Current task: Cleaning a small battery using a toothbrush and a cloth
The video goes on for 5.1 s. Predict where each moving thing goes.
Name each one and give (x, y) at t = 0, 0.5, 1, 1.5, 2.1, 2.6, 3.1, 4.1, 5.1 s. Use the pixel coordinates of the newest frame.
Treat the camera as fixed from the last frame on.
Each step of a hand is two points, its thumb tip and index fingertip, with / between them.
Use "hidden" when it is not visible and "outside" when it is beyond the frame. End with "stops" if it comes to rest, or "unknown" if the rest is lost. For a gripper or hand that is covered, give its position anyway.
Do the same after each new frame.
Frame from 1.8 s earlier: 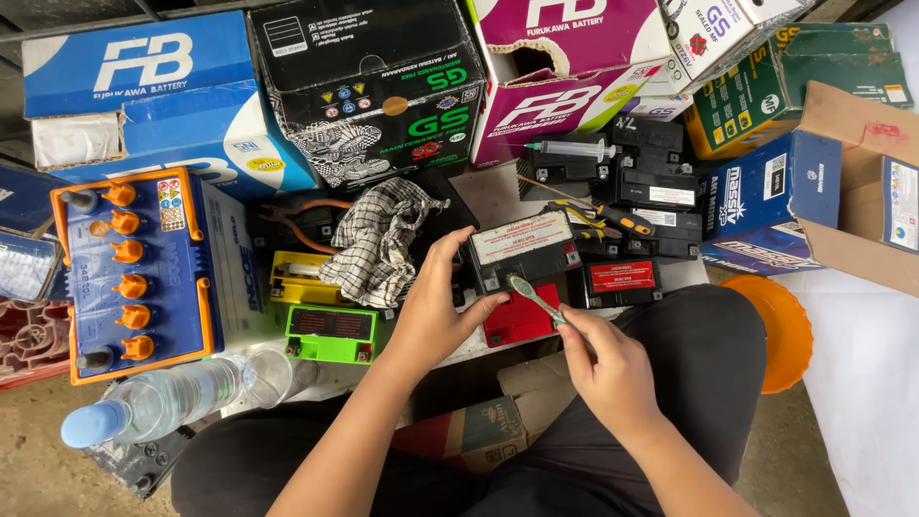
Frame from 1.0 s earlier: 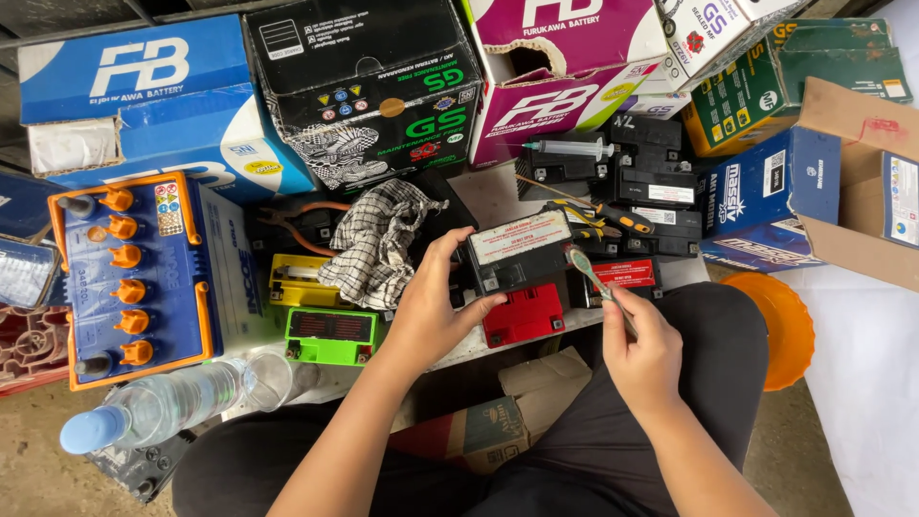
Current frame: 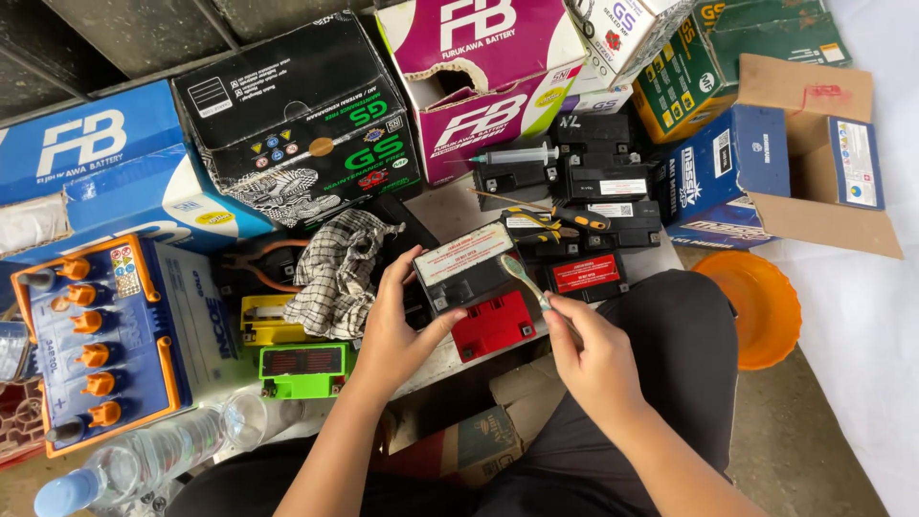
green and white toothbrush: (541, 296) (518, 279) (501, 298) (512, 270) (477, 286) (481, 291) (516, 267) (488, 277) (541, 263)
right hand: (545, 318)/(545, 302) (534, 301)/(535, 275) (520, 321)/(518, 298) (530, 294)/(527, 278) (494, 307)/(486, 296) (497, 315)/(499, 298) (526, 285)/(525, 273) (504, 301)/(504, 290) (549, 283)/(549, 269)

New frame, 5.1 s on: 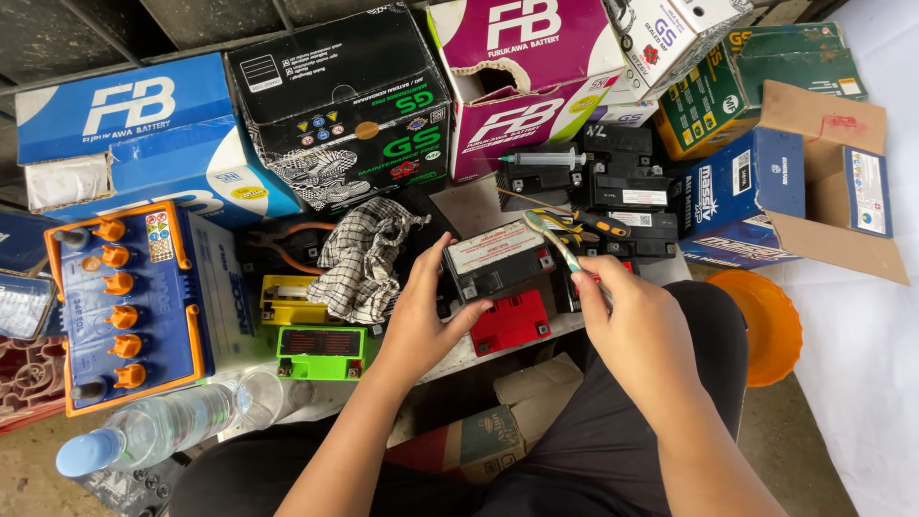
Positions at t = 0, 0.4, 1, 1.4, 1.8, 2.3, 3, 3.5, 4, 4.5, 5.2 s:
small black battery with white label: (498, 260) (508, 258) (515, 250) (512, 234) (494, 250) (487, 263) stops
green and white toothbrush: (572, 261) (607, 250) (607, 233) (608, 233) (600, 243) (532, 290) (515, 308) (519, 319) (509, 316) (492, 307) (509, 319)
left hand: (486, 304)/(446, 233) (523, 308)/(470, 221) (532, 293)/(518, 203) (538, 277)/(484, 192) (520, 292)/(459, 222) (508, 303)/(449, 236) (498, 309)/(452, 236) (492, 310)/(454, 240) (493, 313)/(454, 242) stops
right hand: (579, 281)/(579, 267) (609, 267)/(610, 255) (607, 249)/(603, 239) (609, 245)/(605, 236) (601, 258)/(608, 247) (552, 323)/(543, 288) (533, 340)/(525, 308) (548, 354)/(528, 321) (547, 364)/(520, 320) (530, 360)/(499, 310) (549, 362)/(521, 325)

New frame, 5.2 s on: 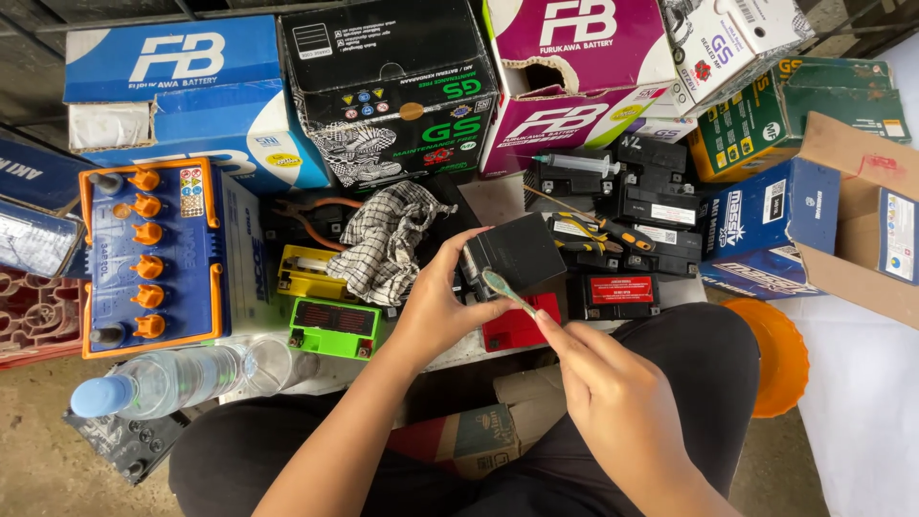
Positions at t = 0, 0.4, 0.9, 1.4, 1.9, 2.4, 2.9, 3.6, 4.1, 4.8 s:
green and white toothbrush: (530, 310) (542, 286) (555, 300) (581, 291) (536, 288) (531, 297) (572, 291) (547, 310) (539, 297) (537, 267)
right hand: (565, 357)/(542, 317) (562, 337)/(551, 289) (573, 346)/(566, 303) (588, 334)/(587, 299) (554, 340)/(542, 288) (549, 344)/(538, 299) (585, 336)/(582, 294) (563, 355)/(558, 315) (554, 339)/(546, 302) (564, 321)/(546, 273)

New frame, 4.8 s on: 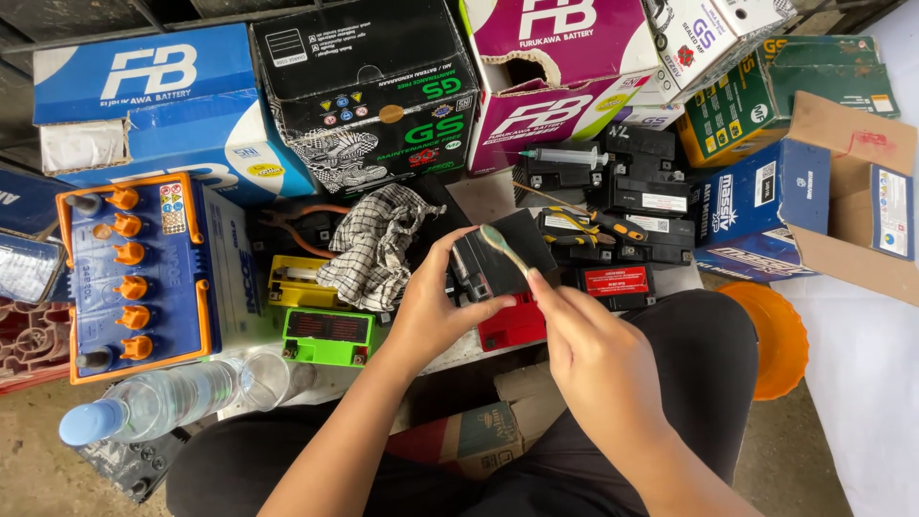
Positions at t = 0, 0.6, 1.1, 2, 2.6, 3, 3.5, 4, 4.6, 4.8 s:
green and white toothbrush: (524, 269) (539, 263) (501, 268) (520, 276) (517, 301) (560, 298) (545, 272) (534, 315) (522, 305) (516, 294)
right hand: (555, 322)/(534, 274) (563, 318)/(545, 269) (529, 325)/(511, 273) (544, 331)/(528, 280) (546, 348)/(529, 307) (579, 343)/(567, 301) (563, 320)/(552, 279) (562, 359)/(543, 316) (556, 358)/(534, 314) (550, 346)/(525, 296)

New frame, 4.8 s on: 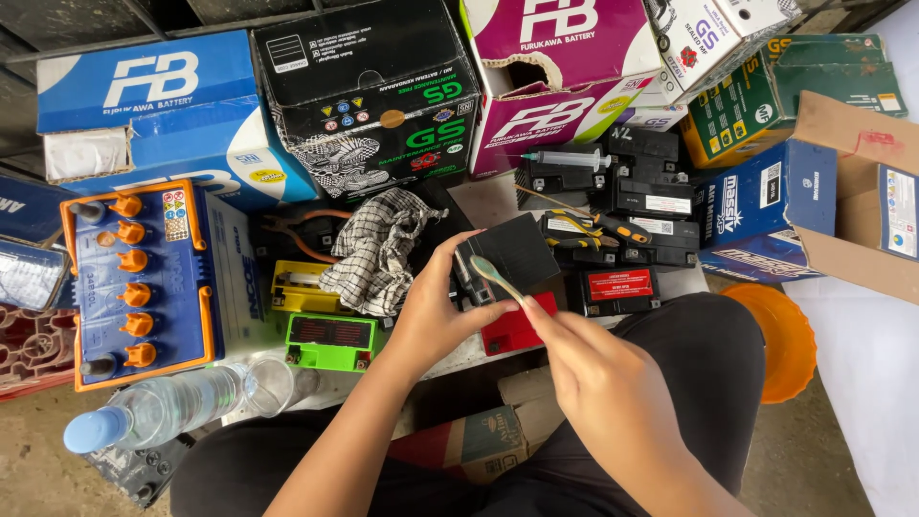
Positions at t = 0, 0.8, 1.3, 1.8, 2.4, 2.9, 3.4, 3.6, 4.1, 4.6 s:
green and white toothbrush: (518, 297) (530, 296) (536, 312) (511, 270) (519, 264) (569, 310) (571, 280) (554, 309) (550, 306) (580, 291)
right hand: (553, 349)/(527, 300) (563, 344)/(539, 296) (572, 365)/(546, 318) (542, 327)/(521, 276) (551, 318)/(529, 269) (601, 363)/(584, 316) (593, 332)/(581, 287) (575, 358)/(563, 312) (572, 352)/(561, 311) (590, 331)/(589, 297)

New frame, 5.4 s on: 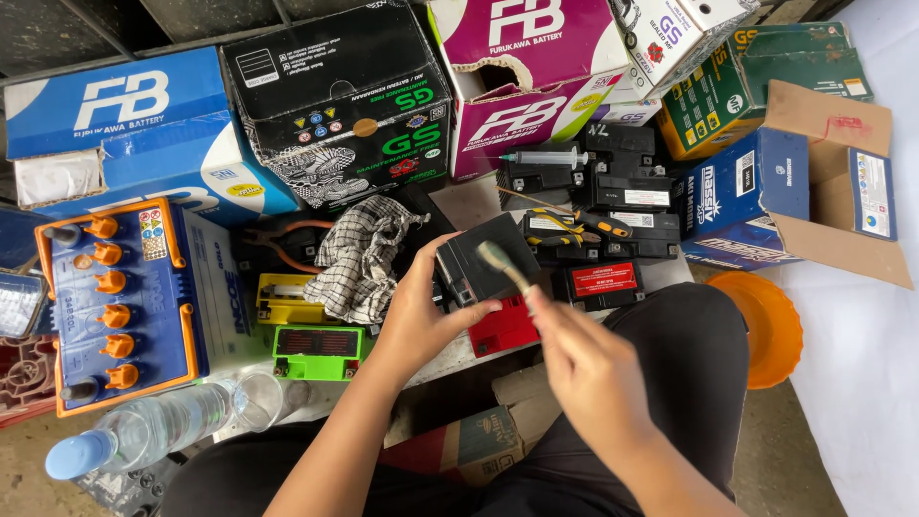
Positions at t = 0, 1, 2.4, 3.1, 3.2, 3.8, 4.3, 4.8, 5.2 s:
small black battery with white label: (488, 261) (488, 263) (487, 260) (428, 288) (421, 300) (428, 307) (423, 301) (414, 290) (412, 284)
green and white toothbrush: (524, 286) (574, 250) (557, 244) (500, 316) (505, 294) (495, 285) (514, 301) (490, 341) (485, 332)
left hand: (493, 311)/(458, 239) (497, 310)/(459, 237) (496, 309)/(457, 237) (375, 271)/(420, 273) (366, 280)/(406, 281) (369, 275)/(424, 274) (367, 270)/(425, 266) (369, 262)/(445, 242) (371, 258)/(446, 241)
right hand: (541, 327)/(529, 286) (581, 279)/(571, 244) (576, 275)/(556, 247) (515, 352)/(509, 318) (519, 332)/(513, 298) (516, 312)/(496, 290) (528, 322)/(521, 305) (511, 363)/(497, 339) (511, 360)/(493, 335)

